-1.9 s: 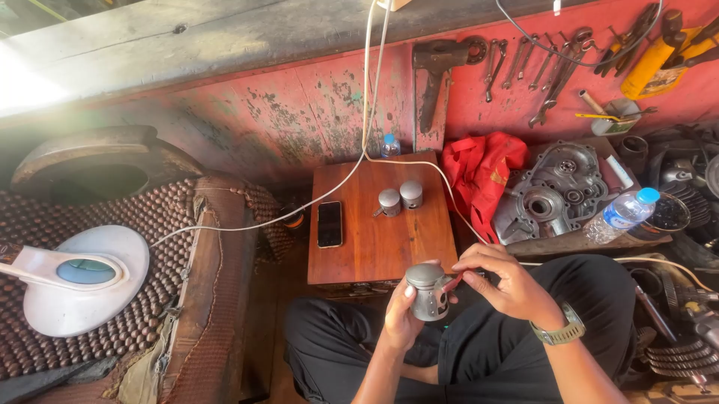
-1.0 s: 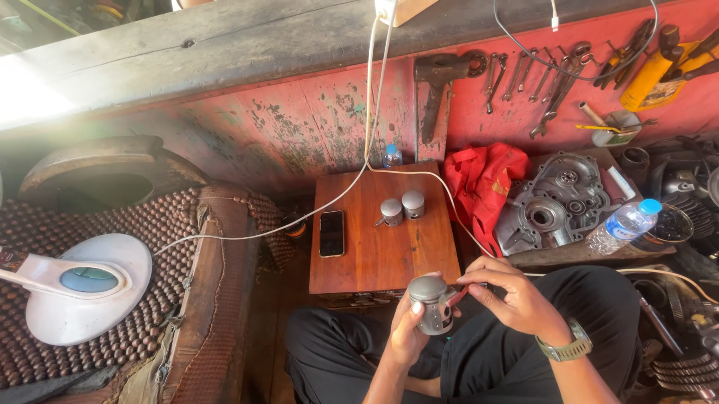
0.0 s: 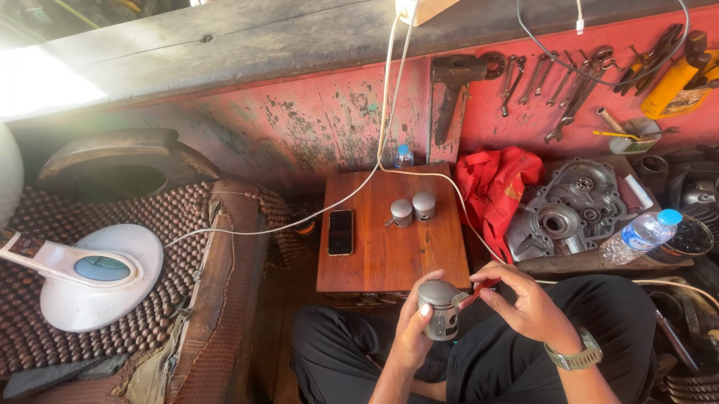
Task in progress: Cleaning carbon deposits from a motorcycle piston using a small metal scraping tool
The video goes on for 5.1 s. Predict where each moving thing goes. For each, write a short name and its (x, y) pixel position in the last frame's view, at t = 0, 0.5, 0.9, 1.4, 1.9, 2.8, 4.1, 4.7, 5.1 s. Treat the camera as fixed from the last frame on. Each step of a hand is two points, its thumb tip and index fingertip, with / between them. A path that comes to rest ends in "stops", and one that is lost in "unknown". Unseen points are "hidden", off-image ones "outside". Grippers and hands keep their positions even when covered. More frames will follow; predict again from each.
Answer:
silver motorcycle piston: (439, 310) (440, 309) (445, 310) (446, 312) (444, 308) (443, 305) (453, 308) (457, 309) (456, 314)
small red-handled scraping brush: (475, 295) (479, 293) (482, 293) (489, 288) (485, 297) (481, 293) (497, 289) (500, 291) (494, 298)
left hand: (430, 307)/(442, 273) (433, 309)/(444, 273) (433, 303)/(447, 276) (442, 309)/(450, 276) (434, 303)/(446, 270) (433, 301)/(449, 268) (439, 299)/(450, 265) (444, 299)/(457, 267) (446, 299)/(454, 271)
right hand: (480, 296)/(474, 283) (484, 295)/(478, 283) (485, 298)/(478, 283) (494, 295)/(490, 279) (491, 303)/(489, 293) (488, 297)/(484, 287) (502, 295)/(498, 284) (503, 295)/(499, 284) (498, 301)/(494, 293)

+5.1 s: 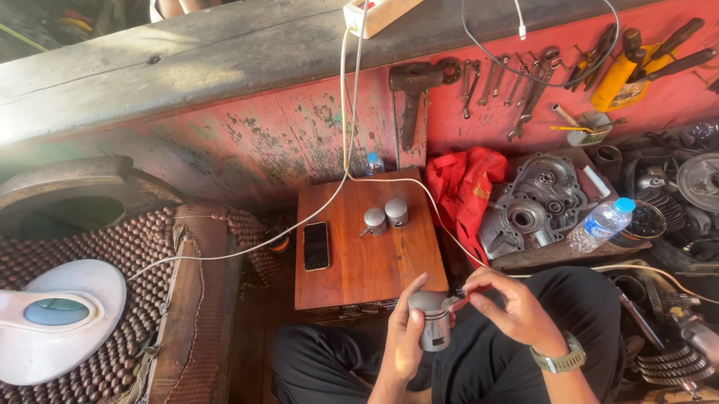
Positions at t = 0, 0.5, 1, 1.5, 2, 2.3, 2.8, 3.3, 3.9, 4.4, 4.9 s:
silver motorcycle piston: (431, 320) (428, 318) (429, 314) (428, 309) (435, 307) (436, 308) (434, 311) (433, 311) (428, 308) (425, 288) (427, 280)
small red-handled scraping brush: (467, 299) (463, 296) (459, 301) (462, 298) (473, 298) (470, 300) (469, 297) (474, 293) (469, 289) (463, 273) (465, 272)
left hand: (420, 306)/(427, 276) (407, 303)/(428, 277) (412, 302)/(424, 274) (404, 295)/(428, 271) (426, 299)/(431, 269) (414, 294)/(435, 271) (418, 298)/(434, 274) (408, 296)/(428, 272) (420, 303)/(425, 268) (404, 277)/(425, 248) (407, 268)/(431, 238)
right hand: (471, 301)/(467, 294) (466, 300)/(462, 293) (462, 305)/(455, 296) (461, 304)/(456, 301) (471, 302)/(462, 298) (470, 306)/(465, 298) (471, 302)/(468, 295) (472, 300)/(469, 292) (470, 298)/(469, 289) (469, 276)/(463, 268) (472, 276)/(463, 263)

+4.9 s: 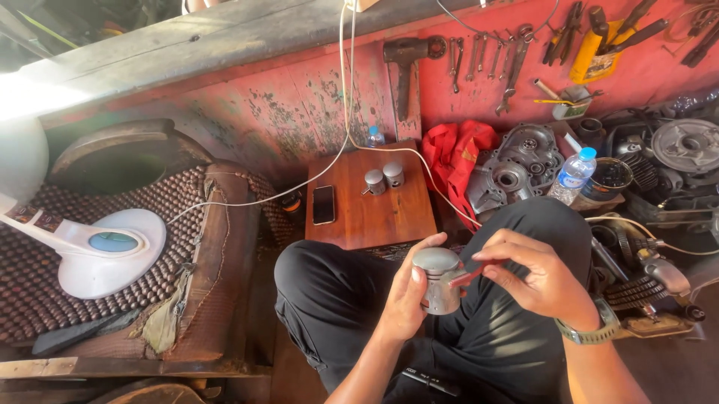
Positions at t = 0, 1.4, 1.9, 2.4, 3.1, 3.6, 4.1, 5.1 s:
silver motorcycle piston: (438, 279) (438, 196) (451, 176) (458, 186) (478, 167) (467, 161) (431, 138) (412, 109)
small red-handled scraping brush: (476, 272) (496, 170) (509, 160) (518, 172) (533, 150) (544, 135) (469, 108) (475, 85)
left hand: (418, 267)/(442, 237) (405, 172)/(443, 145) (435, 146)/(459, 137) (446, 157)/(462, 152) (452, 131)/(488, 126) (436, 126)/(478, 115) (383, 101)/(441, 84) (365, 69)/(421, 58)
right hand: (484, 276)/(475, 262) (503, 176)/(505, 158) (514, 165)/(517, 148) (531, 176)/(529, 157) (550, 149)/(545, 134) (565, 127)/(560, 106) (495, 96)/(491, 82) (480, 91)/(481, 71)

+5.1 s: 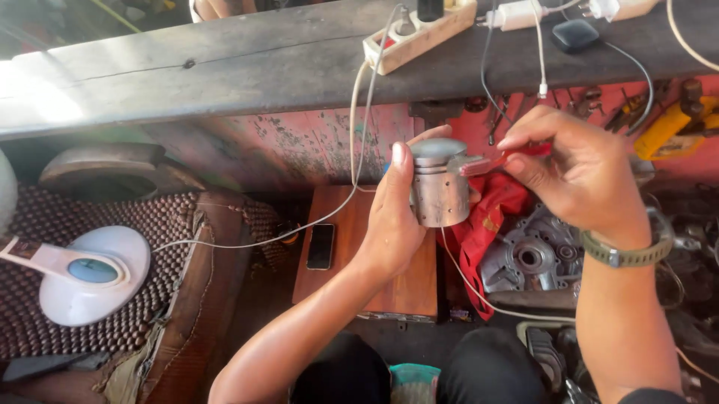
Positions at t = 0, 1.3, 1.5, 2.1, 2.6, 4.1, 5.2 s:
silver motorcycle piston: (439, 182) (422, 188) (416, 176) (412, 177) (419, 179) (418, 173) (412, 170)
small red-handled scraping brush: (500, 159) (465, 184) (471, 171) (461, 169) (451, 188) (443, 193) (473, 165)
left hand: (396, 147)/(447, 130) (390, 179)/(423, 148) (392, 173)/(416, 140) (381, 174)/(406, 131) (386, 174)/(416, 140) (382, 183)/(412, 142) (376, 182)/(413, 147)
right hand: (505, 165)/(507, 147) (485, 190)/(479, 175) (490, 180)/(483, 164) (475, 169)/(469, 159) (466, 185)/(458, 179) (467, 195)/(455, 182) (500, 168)/(499, 155)

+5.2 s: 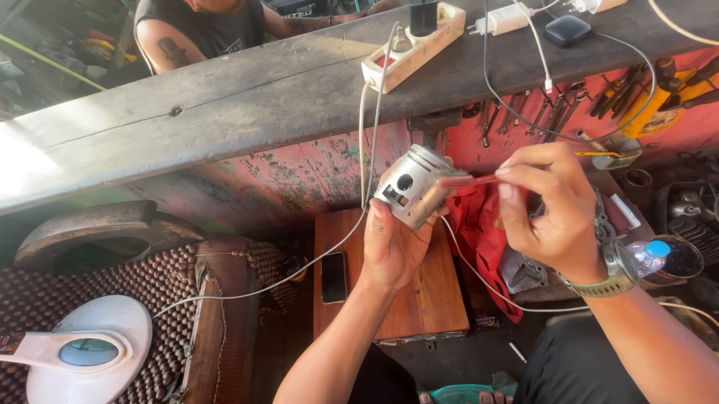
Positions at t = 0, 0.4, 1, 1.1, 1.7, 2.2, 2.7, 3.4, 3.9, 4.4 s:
small red-handled scraping brush: (477, 180) (467, 190) (468, 189) (463, 201) (464, 201) (465, 194) (474, 183) (462, 204) (475, 183) (453, 211)
left hand: (376, 200)/(414, 161) (384, 205)/(407, 153) (407, 222)/(405, 146) (405, 222)/(403, 146) (394, 222)/(406, 147) (398, 225)/(397, 146) (401, 230)/(395, 148) (412, 243)/(398, 152) (374, 202)/(389, 152) (376, 209)/(407, 151)
right hand: (506, 182)/(505, 170) (492, 190)/(493, 179) (495, 187)/(497, 176) (486, 195)/(486, 188) (486, 198)/(488, 187) (484, 196)/(484, 182) (490, 187)/(493, 171) (484, 199)/(483, 189) (494, 184)/(494, 170) (477, 202)/(473, 193)

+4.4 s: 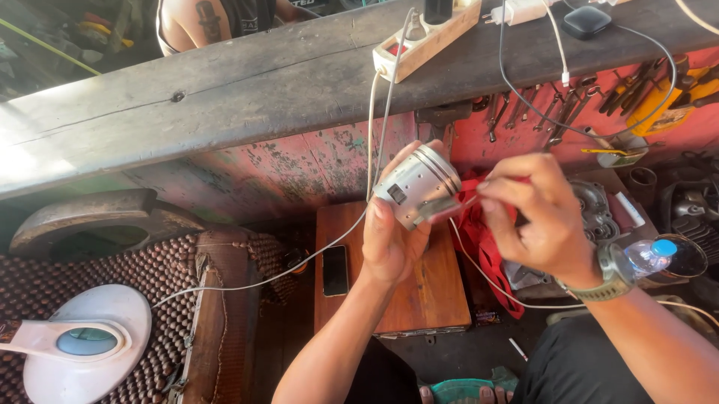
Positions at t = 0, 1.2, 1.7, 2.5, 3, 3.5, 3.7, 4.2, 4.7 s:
small red-handled scraping brush: (462, 205) (451, 216) (478, 180) (465, 189) (450, 202) (471, 188) (479, 182) (474, 186) (462, 201)
left hand: (383, 201)/(415, 143) (379, 196)/(403, 144) (388, 199)/(400, 140) (394, 201)/(412, 139) (389, 198)/(408, 140) stops
right hand: (486, 197)/(483, 187) (472, 210)/(467, 198) (496, 180)/(493, 166) (472, 201)/(470, 189) (465, 210)/(462, 199) (479, 201)/(466, 188) (485, 189)/(479, 178) (483, 197)/(468, 189) (475, 210)/(468, 200)

